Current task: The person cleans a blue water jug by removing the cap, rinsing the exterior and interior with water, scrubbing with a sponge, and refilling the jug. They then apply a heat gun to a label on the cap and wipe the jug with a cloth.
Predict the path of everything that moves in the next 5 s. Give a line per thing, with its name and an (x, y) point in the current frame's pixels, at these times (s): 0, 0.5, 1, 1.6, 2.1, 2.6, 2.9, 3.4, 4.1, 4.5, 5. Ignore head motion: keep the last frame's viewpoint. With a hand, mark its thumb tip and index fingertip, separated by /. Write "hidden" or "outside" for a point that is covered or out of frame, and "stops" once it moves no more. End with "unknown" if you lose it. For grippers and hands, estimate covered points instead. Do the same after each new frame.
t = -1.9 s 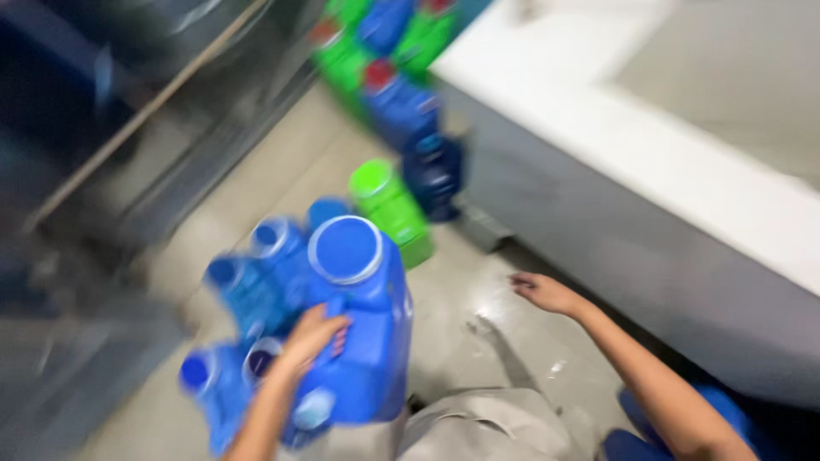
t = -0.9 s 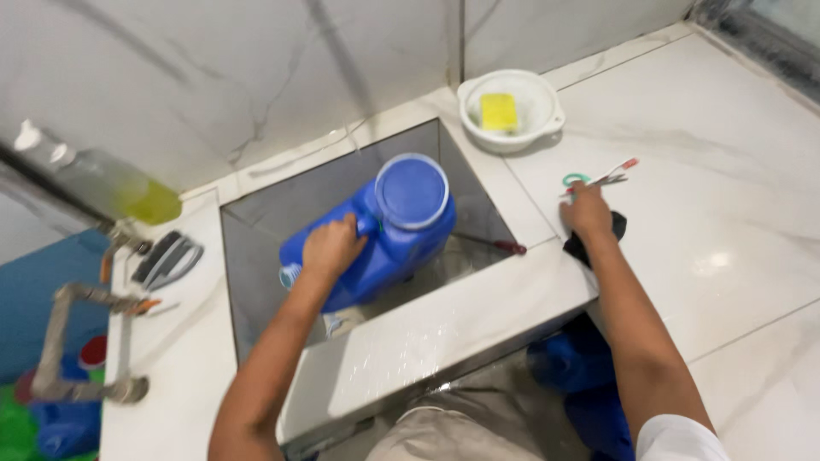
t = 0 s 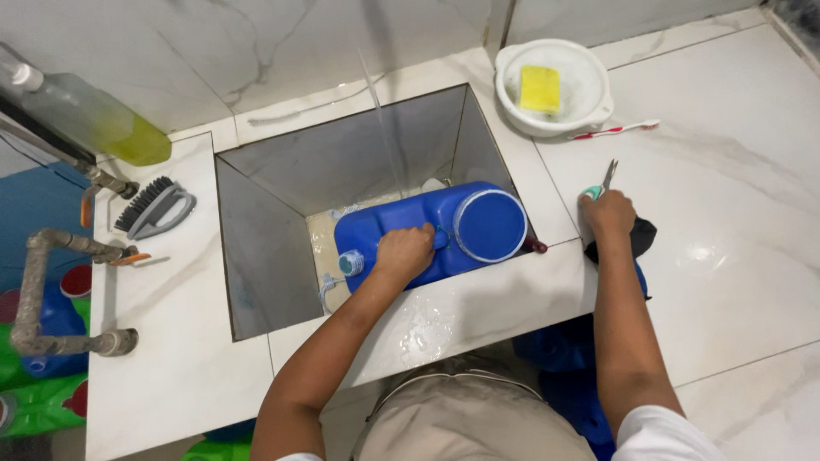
blue water jug: (423, 238) (429, 238) (423, 238) (425, 237) (428, 237) (428, 240) (407, 236) (382, 223) (368, 226) (369, 213) (369, 207)
large blue jug cap: (491, 225) (495, 223) (491, 222) (493, 228) (493, 228) (495, 229) (469, 216) (400, 161) (356, 163) (285, 162) (282, 156)
teal-handled scissors: (601, 186) (555, 205) (511, 223) (479, 194) (470, 190) (469, 185) (482, 162) (407, 101) (465, 131) (335, 87) (432, 183)
whitish plastic cap seal: (488, 259) (493, 258) (482, 255) (491, 259) (491, 260) (493, 262) (467, 251) (404, 194) (439, 205) (438, 167) hidden
left hand: (425, 245)/(422, 239) (432, 244)/(429, 238) (429, 241)/(428, 238) (430, 243)/(428, 240) (429, 244)/(427, 241) (431, 245)/(429, 243) (409, 243)/(403, 239) (362, 210)/(352, 208) (333, 214)/(322, 215) (350, 160)/(353, 161) (342, 139)/(343, 143)
right hand: (582, 197)/(605, 206) (562, 213)/(555, 215) (522, 207)/(507, 243) (497, 203)/(497, 184) (491, 193)/(492, 181) (492, 194)/(488, 178) (495, 174)/(502, 157) (413, 119)/(418, 127) (478, 130)/(483, 116) (348, 109)/(358, 104) (445, 187)/(455, 208)

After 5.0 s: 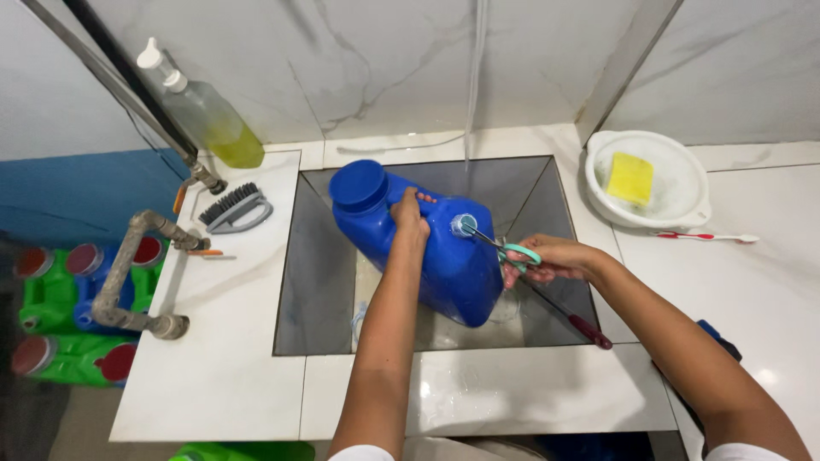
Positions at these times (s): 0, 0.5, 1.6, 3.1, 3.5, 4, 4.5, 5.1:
blue water jug: (425, 250) (428, 251) (432, 258) (447, 261) (451, 263) (450, 269) (416, 255) (402, 261)
large blue jug cap: (357, 184) (368, 181) (362, 223) (476, 199) (488, 212) (484, 233) (402, 186) (339, 202)
teal-handled scissors: (504, 248) (503, 269) (488, 224) (641, 285) stops
yellow sponge: (629, 177) (629, 177) hidden (610, 170) (499, 177) (451, 207) (417, 234) (377, 265)
left hand: (416, 180)/(416, 184) (423, 191)/(426, 197) (424, 201)/(412, 205) (440, 249)/(425, 232) (471, 246)/(449, 241) (463, 264)/(441, 258) (396, 232)/(380, 241) (344, 238)/(333, 251)
right hand: (510, 252)/(515, 275) (511, 259)/(508, 293) (499, 234)/(506, 221) (598, 171)/(607, 154) (484, 198)/(489, 182) (461, 209)/(466, 202) (408, 277)/(403, 262) (391, 287)/(381, 277)

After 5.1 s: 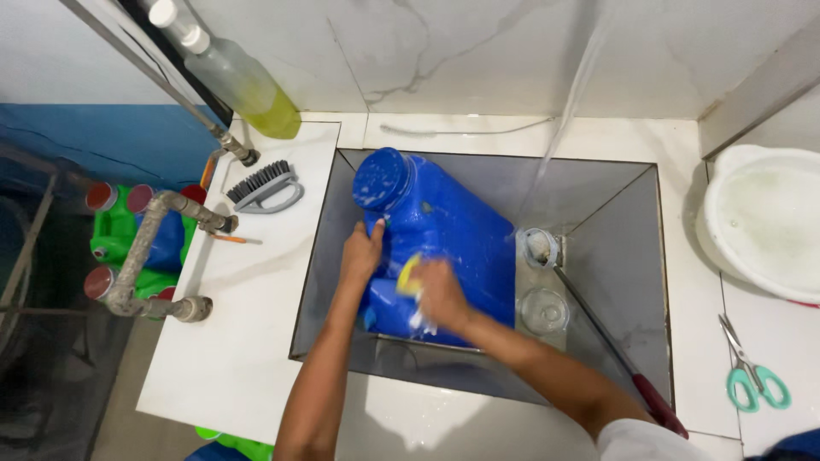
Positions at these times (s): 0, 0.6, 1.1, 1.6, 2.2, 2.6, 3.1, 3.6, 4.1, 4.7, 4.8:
blue water jug: (442, 254) (437, 264) (454, 267) (438, 261) (454, 276) (454, 276) (432, 275) (452, 263) (484, 261) (506, 266) (506, 268)
large blue jug cap: (381, 179) (386, 187) (452, 213) (387, 302) (399, 314) (360, 305) (369, 323) (409, 304) (525, 273) (588, 213) (589, 224)
yellow sponge: (410, 274) (511, 213) (479, 167) (480, 191) (448, 181) (462, 188) (476, 194) (438, 218) (570, 222) (591, 247) (709, 220)
left hand: (381, 222)/(369, 232) (377, 227)/(372, 241) (404, 237)/(399, 235) (409, 229)/(390, 199) (446, 232)/(430, 208) (442, 263)/(436, 233) (390, 230)/(378, 223) (434, 214)/(416, 195) (481, 210)/(465, 195) (538, 221)/(513, 226) (531, 223)/(505, 228)
right hand: (425, 287)/(415, 275) (499, 205)/(499, 213) (492, 170)/(485, 174) (476, 198)/(484, 189) (462, 177)/(470, 180) (492, 185)/(486, 185) (464, 222)/(470, 204) (450, 240)/(436, 224) (582, 217)/(571, 206) (598, 244)/(589, 234) (698, 206)/(696, 195)

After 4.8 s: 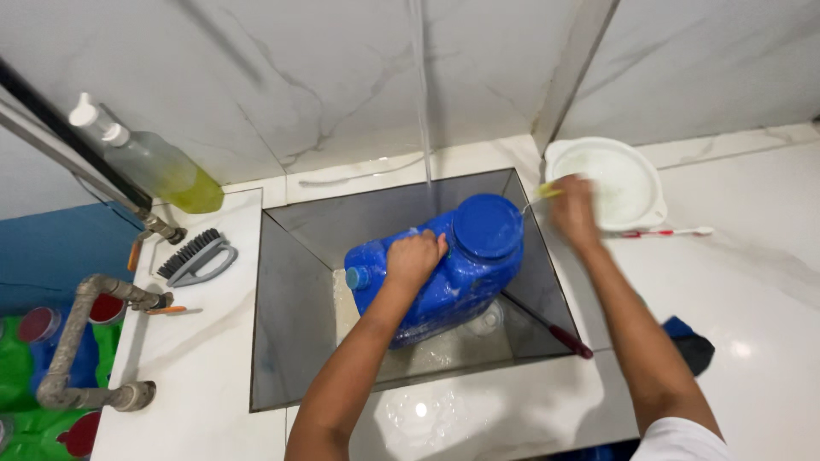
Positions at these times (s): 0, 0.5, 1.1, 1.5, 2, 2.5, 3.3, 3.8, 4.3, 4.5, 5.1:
blue water jug: (436, 279) (413, 282) (411, 280) (436, 262) (448, 255) (423, 265) (437, 274) (426, 282) (424, 284) (429, 276) (459, 270)
large blue jug cap: (487, 225) (431, 205) (409, 198) (469, 199) (514, 186) (439, 185) (485, 234) (462, 194) (414, 167) (398, 194) (325, 296)
yellow sponge: (550, 191) (591, 183) stops
left hand: (444, 236)/(425, 247) (411, 245)/(387, 246) (399, 248)/(382, 242) (441, 209)/(428, 194) (462, 202)/(454, 182) (405, 216)/(399, 202) (432, 248)/(429, 237) (411, 259)/(406, 255) (422, 270)/(412, 254) (439, 251)/(423, 234) (449, 229)/(444, 217)
right hand: (555, 193)/(551, 186) (418, 159)/(413, 166) (427, 155)/(421, 170) (421, 163)/(411, 173) (431, 162)/(419, 169) (429, 151)/(433, 162) (473, 268)/(457, 223) (488, 166)/(478, 159) (441, 154)/(431, 168) (428, 165)/(423, 176) (457, 214)/(461, 197)

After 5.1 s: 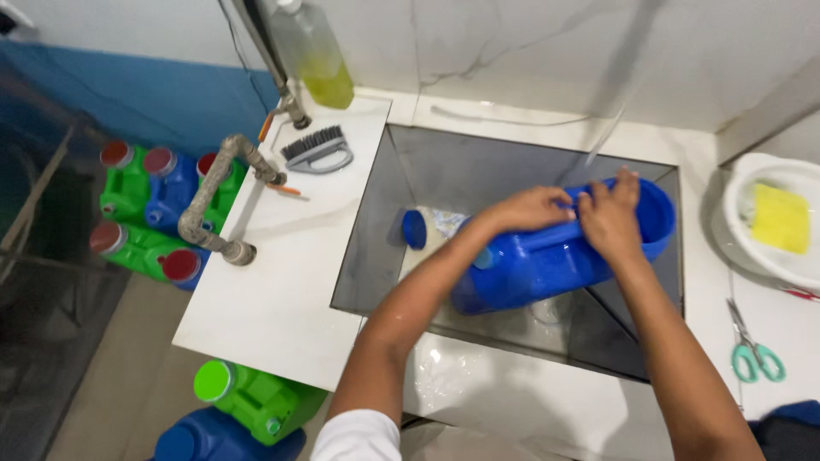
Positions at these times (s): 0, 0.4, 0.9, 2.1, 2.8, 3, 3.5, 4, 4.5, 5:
blue water jug: (557, 254) (544, 280) (552, 279) (514, 252) (512, 238) (515, 239) (497, 242) (513, 242) (464, 243) (450, 194)
large blue jug cap: (414, 229) (424, 217) (436, 244) (572, 148) (750, 318) (765, 322) stops
left hand: (569, 209)/(566, 194) (443, 225)/(424, 216) (446, 266)/(446, 265) (538, 242)/(525, 210) (526, 199)/(506, 188) (534, 203)/(512, 193) (491, 214)/(475, 202) (513, 220)/(502, 206) (429, 240)/(423, 232) (405, 164)/(375, 179)
right hand: (580, 196)/(590, 179) (587, 254)/(586, 236) (611, 268)/(610, 249) (548, 155)/(569, 158) (688, 314)/(691, 307) (609, 169)/(598, 169) (564, 137)/(553, 147) (585, 131)/(571, 142) (557, 148)/(551, 155) (529, 167)/(518, 171)

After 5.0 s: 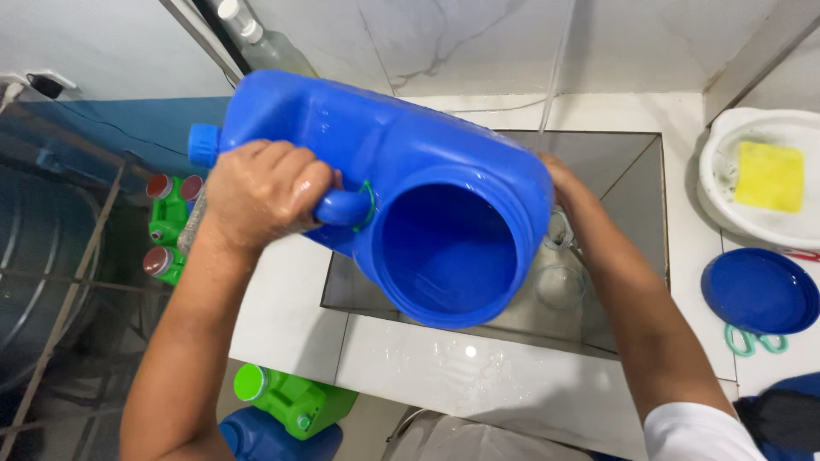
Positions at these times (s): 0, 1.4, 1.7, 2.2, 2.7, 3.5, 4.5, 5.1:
blue water jug: (384, 192) (506, 222) (526, 229) (515, 269) (508, 260) (481, 243) (502, 227) (520, 281)
yellow sponge: (769, 177) (769, 177) (769, 177) (769, 177) (769, 177) (769, 177) (718, 112) hidden
left hand: (338, 169)/(309, 187) (490, 193)/(482, 182) (526, 223)/(528, 197) (542, 315)/(538, 317) (514, 337)/(508, 340) (485, 254)/(475, 241) (506, 202)/(494, 193) (527, 299)/(525, 296)
right hand: (514, 152)/(505, 158) (491, 153)/(509, 169) (538, 147)/(531, 169) (561, 245)/(541, 251) (526, 264)/(509, 267) (554, 243)/(549, 243) (723, 118)/(741, 106) (536, 267)/(525, 274)

